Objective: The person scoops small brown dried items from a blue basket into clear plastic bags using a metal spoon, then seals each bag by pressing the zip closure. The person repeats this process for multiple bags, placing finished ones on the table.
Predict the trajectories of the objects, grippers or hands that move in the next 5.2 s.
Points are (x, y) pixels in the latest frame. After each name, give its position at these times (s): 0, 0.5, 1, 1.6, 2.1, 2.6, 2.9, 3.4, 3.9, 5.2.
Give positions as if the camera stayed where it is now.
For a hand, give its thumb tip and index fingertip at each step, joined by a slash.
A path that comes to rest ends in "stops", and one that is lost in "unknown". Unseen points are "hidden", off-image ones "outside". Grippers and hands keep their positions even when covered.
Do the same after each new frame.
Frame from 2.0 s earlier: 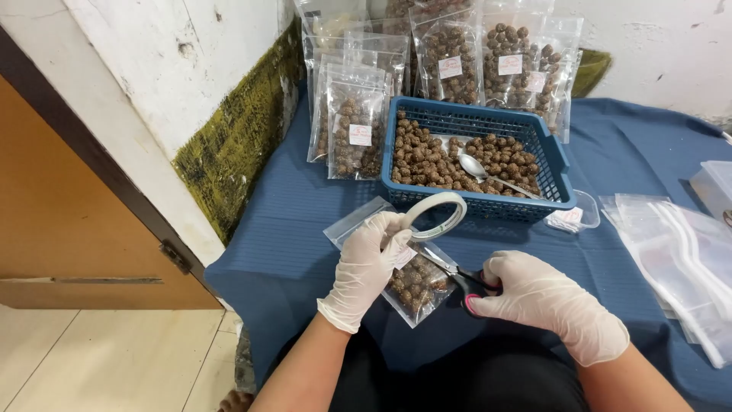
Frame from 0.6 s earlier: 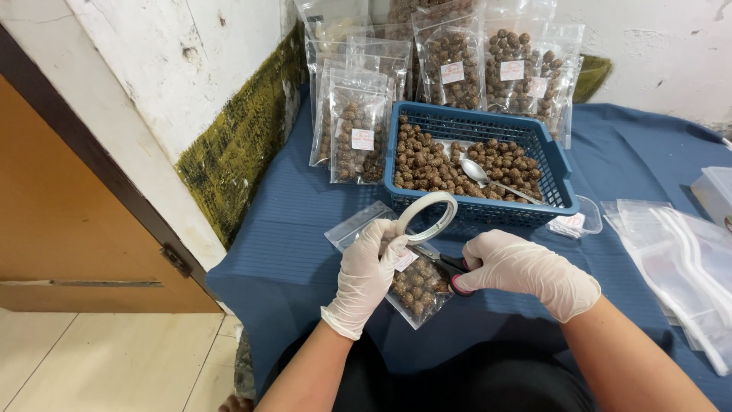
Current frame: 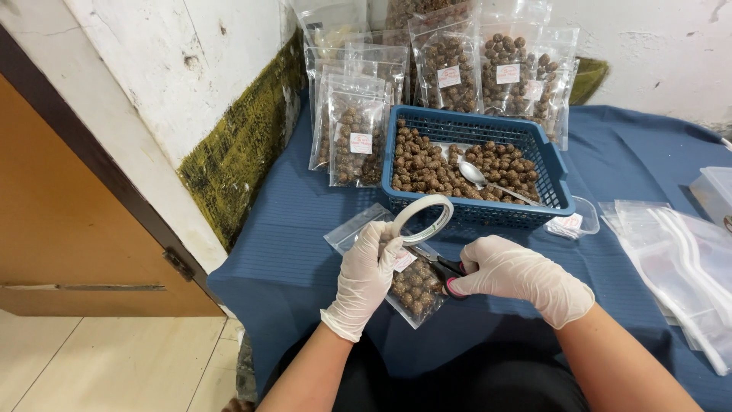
roll of clear tape: (422, 220) (420, 219) (416, 207) (457, 233) (493, 269) (490, 275) (482, 282) (480, 295) (580, 266) (577, 272)
black and pink scissors: (441, 267) (442, 266) (489, 256) (495, 257) stops
labelled zip bag filled with brown balls: (401, 272) (401, 272) (401, 272) (401, 272) (401, 272) (401, 272) (401, 272) (401, 272) (427, 260) (442, 239)
left hand: (398, 238)/(397, 234) (401, 238)/(399, 234) (395, 229)/(391, 228) (439, 229)/(438, 231) (472, 284)/(476, 273) (470, 281)/(467, 283) (457, 279)/(458, 282) (461, 288)/(456, 282) (406, 246)/(410, 241) (427, 270)/(414, 233)
right hand: (457, 291)/(480, 287) (454, 291)/(477, 286) (494, 279)/(510, 255) (465, 272)/(464, 257) (477, 308)/(491, 309) (472, 315)/(484, 307) (477, 323)/(476, 306) (497, 321)/(489, 314) (564, 281)/(568, 272) (449, 269)/(452, 246)

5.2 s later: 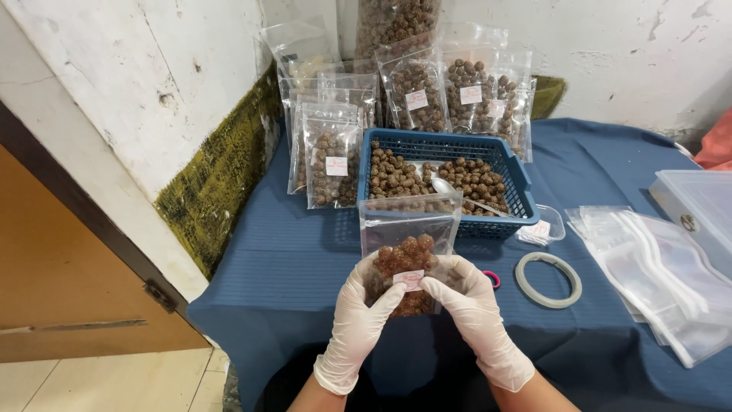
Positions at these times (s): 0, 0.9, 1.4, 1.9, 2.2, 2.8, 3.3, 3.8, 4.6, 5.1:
labelled zip bag filled with brown balls: (409, 254) (653, 88) (549, 83) (538, 131) stops
left hand: (403, 286)/(389, 250) (388, 171)/(374, 140) (385, 180)/(374, 152) (384, 180)/(374, 153) (384, 181)/(376, 154) (382, 183)/(383, 173) (486, 215)/(490, 212) (471, 218)/(477, 212) stops
right hand: (426, 283)/(428, 261) (638, 133)/(671, 109) (559, 110)/(569, 95) (547, 152)/(552, 139) (539, 162)/(562, 151) (579, 167)/(571, 160) (576, 223)/(577, 213) (579, 206)/(569, 202) (571, 200)/(570, 200) (577, 205)/(576, 205)

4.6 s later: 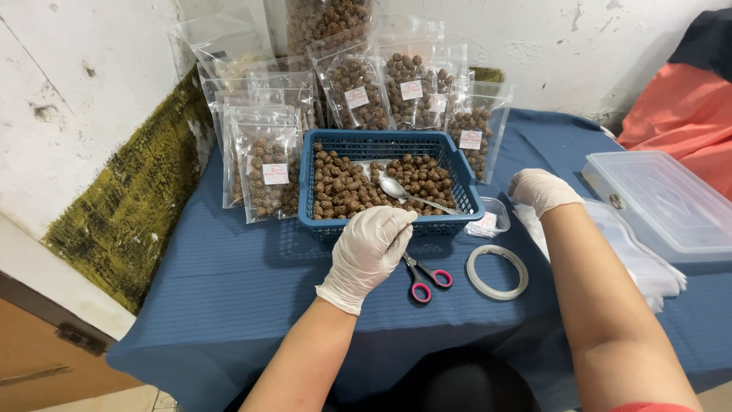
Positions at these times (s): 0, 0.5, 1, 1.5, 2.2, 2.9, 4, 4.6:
unlabelled clear zip bag: hidden hidden hidden hidden (583, 243) (543, 214) (264, 245) (249, 259)
left hand: (410, 224)/(414, 218) (409, 224)/(413, 217) (408, 222)/(411, 218) (408, 222)/(411, 218) (409, 223)/(411, 219) (408, 223)/(413, 219) (277, 228)/(255, 192) (321, 242)/(307, 223)
right hand: (512, 190)/(511, 189) (518, 193)/(517, 193) (519, 197)/(518, 196) (522, 200)/(525, 185) (518, 196)/(520, 196) (519, 162)/(517, 158) (333, 230)/(329, 206) (309, 262)/(314, 232)

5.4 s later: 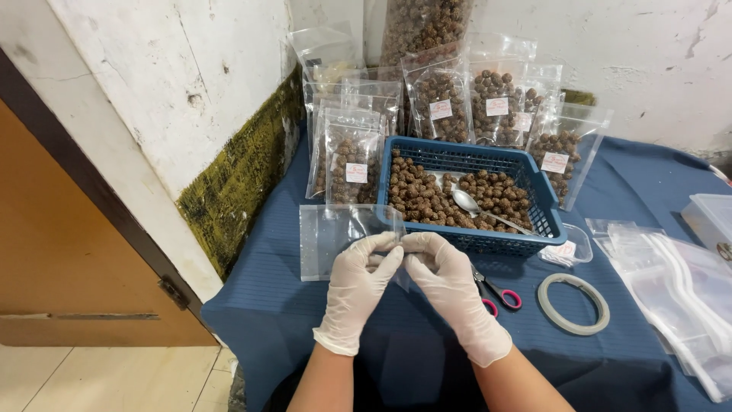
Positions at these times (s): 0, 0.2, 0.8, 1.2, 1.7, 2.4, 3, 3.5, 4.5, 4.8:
unlabelled clear zip bag: (348, 243) (349, 237) (367, 250) (389, 265) (372, 222) (371, 196) (368, 199) stops
metal spoon: (483, 212) (483, 212) (483, 212) (483, 212) (483, 210) (496, 197) (489, 211) (485, 189) (503, 203) (477, 205)
left hand: (405, 251)/(398, 233) (394, 252)/(391, 264) (423, 288)/(405, 211) (428, 313)/(417, 231) (414, 244)/(402, 196) (406, 214)/(387, 173) stops
right hand: (408, 259)/(402, 242) (403, 263)/(409, 247) (401, 274)/(400, 253) (420, 285)/(426, 263) (484, 211)/(481, 199) (533, 200)/(523, 199) (507, 211)/(507, 206) (504, 189)/(505, 182) (523, 194)/(525, 194) (488, 205)/(487, 199)

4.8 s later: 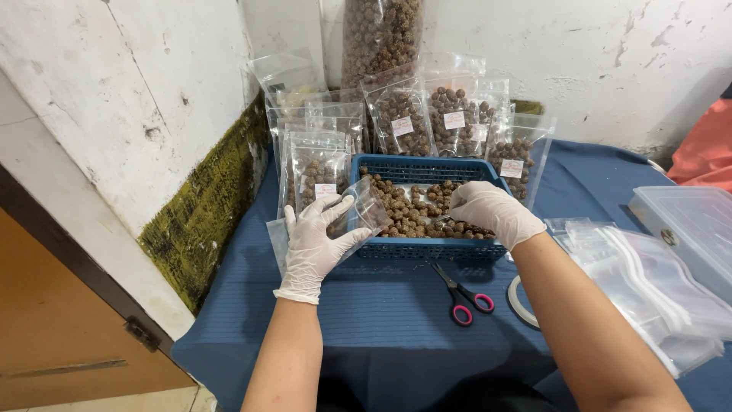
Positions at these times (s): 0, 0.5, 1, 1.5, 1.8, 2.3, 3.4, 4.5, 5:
metal spoon: (444, 216) (425, 185) (446, 193) (443, 210) (450, 205) (461, 206) (440, 188) (441, 198) (421, 186)
right hand: (451, 217)/(450, 210) (443, 179)/(441, 174) (462, 187)/(463, 185) (465, 210)/(463, 207) (473, 202)/(474, 192) (481, 180)/(478, 184) (487, 164)/(464, 174) (480, 176)/(459, 184) (470, 151)/(443, 167)

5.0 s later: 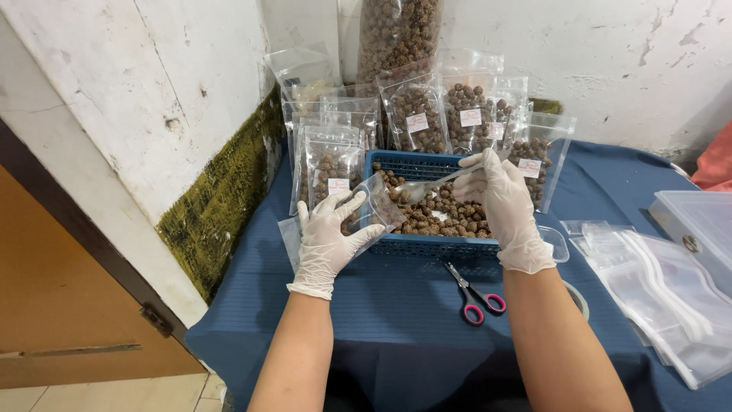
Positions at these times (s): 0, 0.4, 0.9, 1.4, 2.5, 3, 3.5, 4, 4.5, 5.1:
unlabelled clear zip bag: (344, 221) (345, 220) (355, 187) (344, 200) stops
metal spoon: (437, 183) (446, 193) (443, 193) (442, 188) (434, 194) (437, 174) (451, 186) (433, 191) (428, 166) (438, 191)
left hand: (387, 229)/(364, 190) (386, 228)/(363, 190) (398, 190)/(377, 155) (385, 201)/(363, 168) stops
right hand: (488, 148)/(459, 164) (488, 164)/(462, 175) (478, 169)/(457, 175) (488, 169)/(467, 174) (471, 170)/(451, 179) (494, 161)/(464, 164) (476, 170)/(459, 175) (474, 168)/(456, 176) (461, 148)/(446, 150) (473, 171)/(456, 179)

